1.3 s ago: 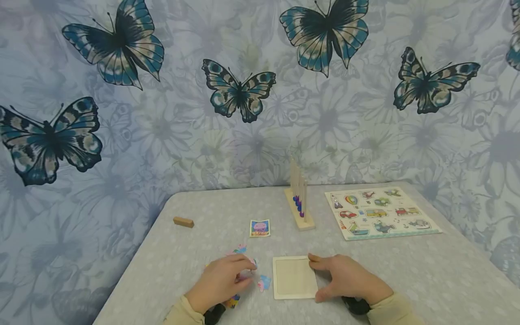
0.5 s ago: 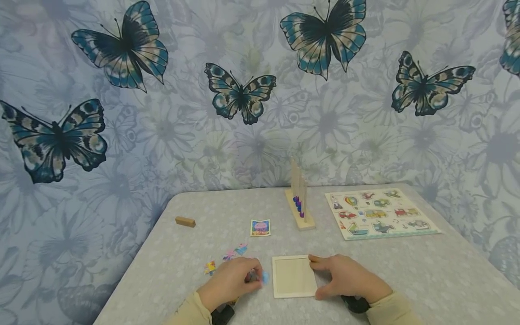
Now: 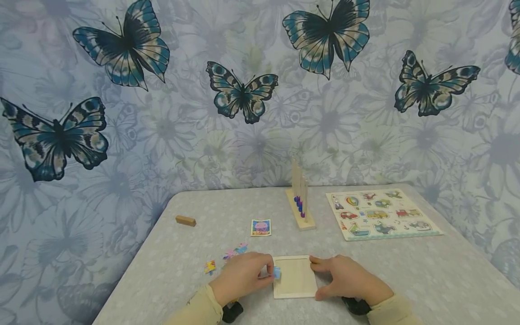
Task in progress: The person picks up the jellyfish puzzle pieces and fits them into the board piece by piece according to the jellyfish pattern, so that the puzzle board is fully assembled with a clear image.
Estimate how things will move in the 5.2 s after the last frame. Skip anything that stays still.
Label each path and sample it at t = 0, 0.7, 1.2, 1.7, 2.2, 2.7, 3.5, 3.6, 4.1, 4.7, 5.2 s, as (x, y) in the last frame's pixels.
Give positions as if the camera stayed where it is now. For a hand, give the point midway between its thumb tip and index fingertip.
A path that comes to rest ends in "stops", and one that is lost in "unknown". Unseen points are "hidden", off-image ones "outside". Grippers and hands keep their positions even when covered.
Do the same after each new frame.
light blue and pink corner puzzle piece: (276, 273) (304, 268) (306, 264) stops
pink jellyfish face puzzle piece: (252, 262) (252, 262) (252, 262) (252, 262) (252, 262) (252, 262) (252, 262) (251, 261) (252, 260) (280, 258) (295, 262)
left hand: (266, 278) (294, 271) (298, 270) (297, 264) (239, 245) (246, 262) (246, 262) (246, 261) (247, 259) (273, 257) (284, 259)

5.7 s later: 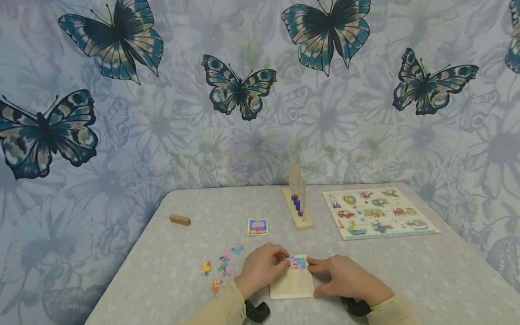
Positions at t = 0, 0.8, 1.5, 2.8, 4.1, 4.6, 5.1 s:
left hand: (283, 260) (289, 265) (288, 266) (234, 235) (234, 250) (240, 253) (239, 256)

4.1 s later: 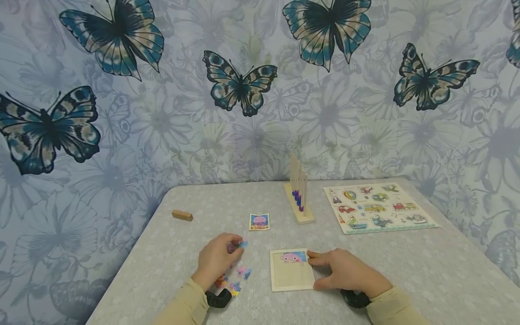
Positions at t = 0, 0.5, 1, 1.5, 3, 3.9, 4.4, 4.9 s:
blue corner puzzle piece with pink patch: (241, 245) (247, 248) (248, 249) (248, 251) (252, 252) (278, 259) stops
left hand: (236, 245) (242, 248) (241, 251) (243, 252) (243, 252) (272, 260) stops

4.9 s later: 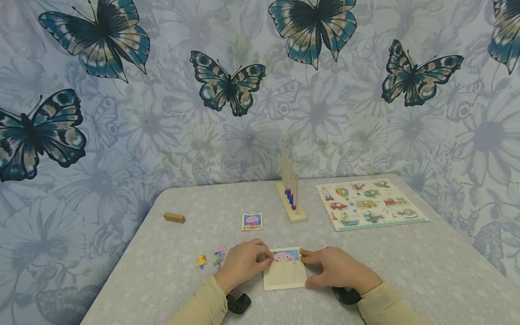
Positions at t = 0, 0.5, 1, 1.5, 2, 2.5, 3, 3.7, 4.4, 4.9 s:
dark blue and pink edge puzzle piece: (238, 273) (238, 273) (238, 273) (238, 273) (238, 273) (238, 274) (238, 274) (238, 271) (261, 265) (293, 265)
left hand: (266, 260) (264, 258) (221, 238) (215, 252) (228, 271) (230, 272) (230, 271) (230, 268) (254, 259) (285, 260)

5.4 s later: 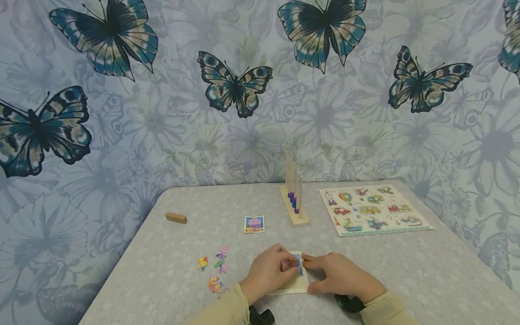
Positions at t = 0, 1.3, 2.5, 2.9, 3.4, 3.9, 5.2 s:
pink and purple tentacle puzzle piece: (222, 253) (222, 253) (223, 252) (222, 249) (222, 247) (231, 253) (286, 270)
left hand: (292, 267) (287, 261) (218, 252) (218, 251) (216, 243) (227, 245) (278, 261)

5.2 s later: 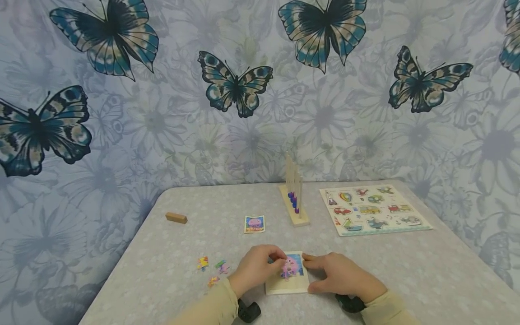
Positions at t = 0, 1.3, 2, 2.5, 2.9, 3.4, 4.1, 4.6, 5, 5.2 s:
left hand: (278, 261) (284, 273) (285, 275) (284, 276) (283, 275) (237, 239) (219, 266) stops

